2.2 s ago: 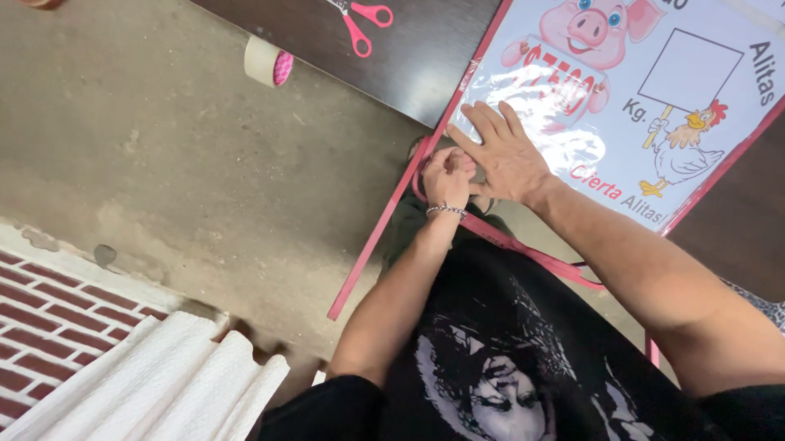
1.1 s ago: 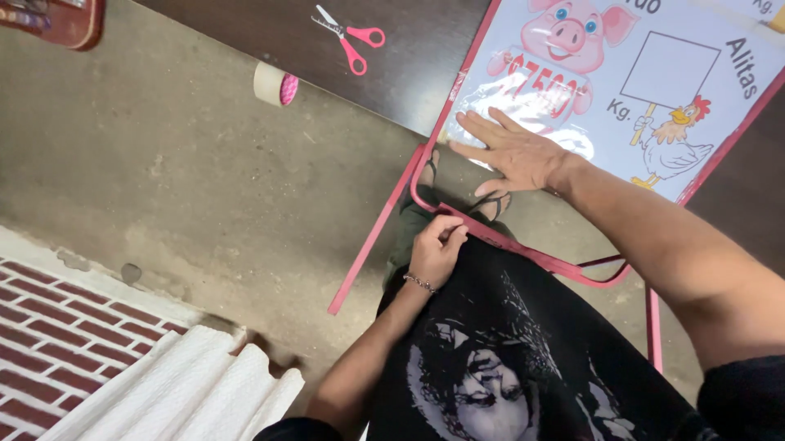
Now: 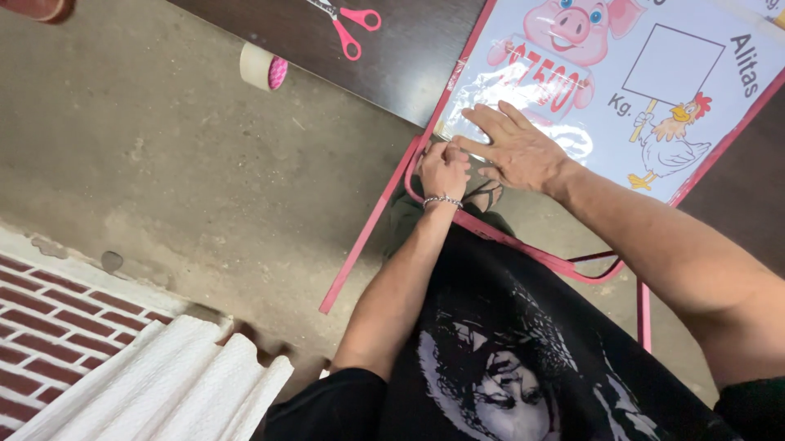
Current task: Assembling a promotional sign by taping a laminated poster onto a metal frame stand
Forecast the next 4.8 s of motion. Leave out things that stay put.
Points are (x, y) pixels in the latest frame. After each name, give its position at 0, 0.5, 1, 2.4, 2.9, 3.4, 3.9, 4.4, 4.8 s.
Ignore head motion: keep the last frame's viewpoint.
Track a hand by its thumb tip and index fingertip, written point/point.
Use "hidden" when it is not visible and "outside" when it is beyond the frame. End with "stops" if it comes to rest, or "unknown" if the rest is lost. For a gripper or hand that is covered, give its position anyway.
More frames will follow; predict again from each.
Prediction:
pink metal sign stand with laminated pig and chicken poster: (608, 76) (608, 77) (599, 77) (583, 84) (571, 90) (575, 95) (584, 88) (581, 86) (577, 86)
left hand: (456, 144)/(461, 145) (452, 154)/(456, 147) (443, 162)/(448, 150) (474, 173)/(464, 168) (469, 173)/(455, 166) (468, 172)/(450, 166) (471, 168)/(452, 164) (465, 169)/(446, 163) (462, 169)/(445, 163)
right hand: (475, 175)/(453, 141) (474, 156)/(470, 100) (560, 206)/(555, 202) (576, 214)/(582, 212) (564, 219)/(571, 214) (572, 218)/(581, 211) (618, 218)/(610, 214) (625, 224)/(628, 220) (625, 230)/(627, 225)

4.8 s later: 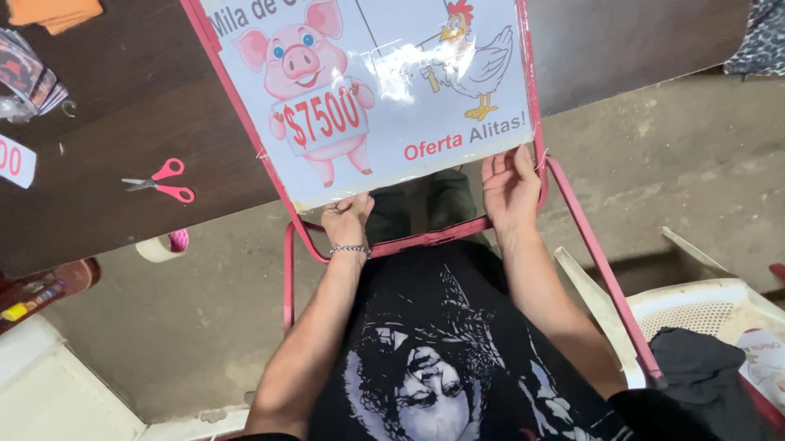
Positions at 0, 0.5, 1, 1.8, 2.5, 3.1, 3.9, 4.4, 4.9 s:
left hand: (365, 194)/(350, 200) (372, 202)/(358, 201) (382, 204)/(378, 203) (459, 188)/(454, 171) (480, 158)/(472, 160) (479, 167)/(474, 167) (484, 165)/(480, 171) (484, 158)/(478, 157) (457, 183)/(451, 172)
right hand: (521, 146)/(521, 139) (531, 140)/(526, 139) (528, 137)/(524, 132) (526, 137)/(523, 127) (530, 134)/(523, 124) (528, 161)/(520, 158) (505, 139)/(506, 141) stops

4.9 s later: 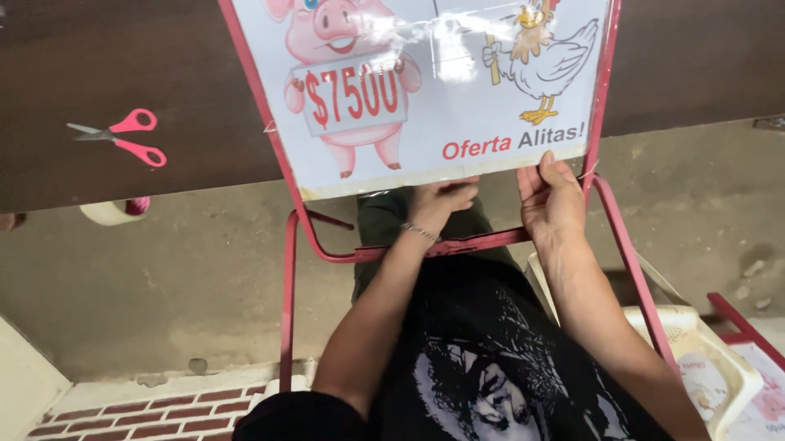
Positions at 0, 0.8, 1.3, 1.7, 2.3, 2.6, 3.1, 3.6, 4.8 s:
left hand: (477, 189)/(471, 175) (439, 184)/(434, 176) (439, 180)/(431, 175) (424, 182)/(416, 171) (389, 190)/(383, 184) (385, 188)/(381, 179) (372, 185)/(360, 176) (321, 193)/(325, 190) (347, 202)/(347, 200)
right hand: (547, 150)/(547, 154) (550, 151)/(548, 154) (454, 170)/(457, 177) (449, 167)/(452, 173) (456, 168)/(457, 172) (454, 168)/(453, 174) (379, 176)/(386, 176) (374, 172)/(386, 171) (387, 177)/(395, 181)

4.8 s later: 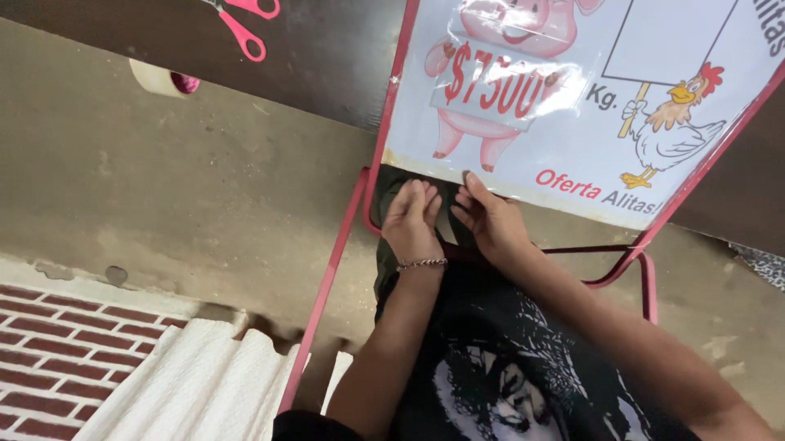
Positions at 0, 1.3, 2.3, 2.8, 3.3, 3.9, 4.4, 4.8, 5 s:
pink metal sign stand with laminated pig and chicken poster: (577, 71) (578, 74) (593, 82) (585, 66) stops
left hand: (418, 182)/(411, 180) (410, 155)/(399, 155) (463, 294)/(458, 271) (393, 149)/(390, 131) (400, 159)/(387, 116) (383, 148)/(378, 96) (379, 138)/(373, 92) (400, 154)/(374, 95) (389, 150)/(368, 108)
right hand: (468, 176)/(466, 182) (462, 175)/(461, 178) (442, 201)/(442, 173) (396, 165)/(391, 120) stops

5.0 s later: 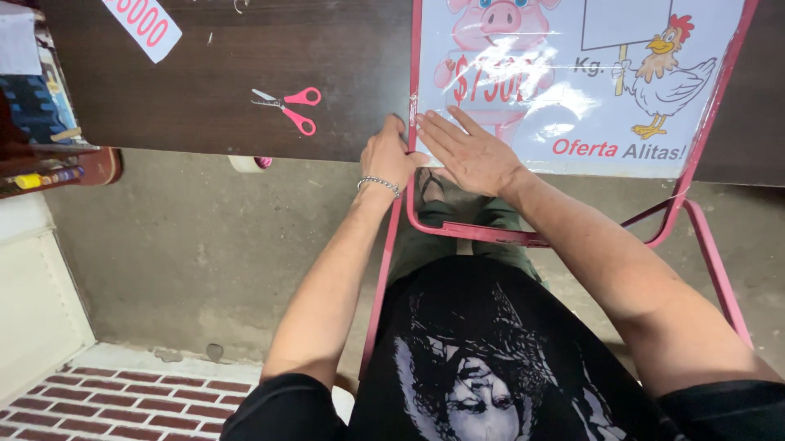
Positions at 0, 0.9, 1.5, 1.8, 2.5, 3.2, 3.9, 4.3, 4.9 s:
left hand: (426, 162)/(402, 134) (419, 176)/(399, 147) (463, 174)/(450, 180) (452, 164)/(444, 172) (430, 164)/(430, 168) (462, 162)/(451, 166) (486, 165)/(472, 163) (498, 161)/(488, 168) (504, 168)/(494, 170)
right hand: (432, 172)/(418, 134) (439, 171)/(418, 139) (458, 158)/(426, 137) (461, 161)/(427, 139) (461, 168)/(428, 142) (464, 166)/(426, 139) (463, 166)/(425, 137) (480, 129)/(446, 96) (687, 138)/(684, 111)

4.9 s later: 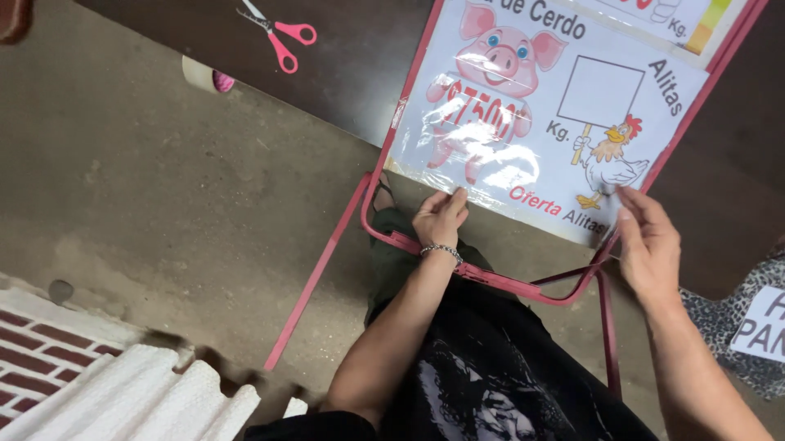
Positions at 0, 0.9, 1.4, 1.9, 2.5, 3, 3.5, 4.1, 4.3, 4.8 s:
pink metal sign stand with laminated pig and chicken poster: (547, 105) (540, 103) (537, 99) (531, 106) (532, 104) (533, 104) (529, 104) (527, 107) (523, 105) (511, 109)
left hand: (463, 191)/(452, 192) (469, 193)/(454, 196) (489, 198)/(477, 207) (511, 208)/(495, 213) (529, 214)/(515, 223) (537, 220)/(522, 228) (553, 228)/(532, 233) (593, 241)/(571, 238) (585, 241)/(567, 240) (574, 253)/(566, 252)
right hand: (621, 210)/(623, 188) (592, 328)/(592, 345) (589, 328)/(593, 347) (583, 330)/(584, 342) (581, 329)/(581, 342) stops

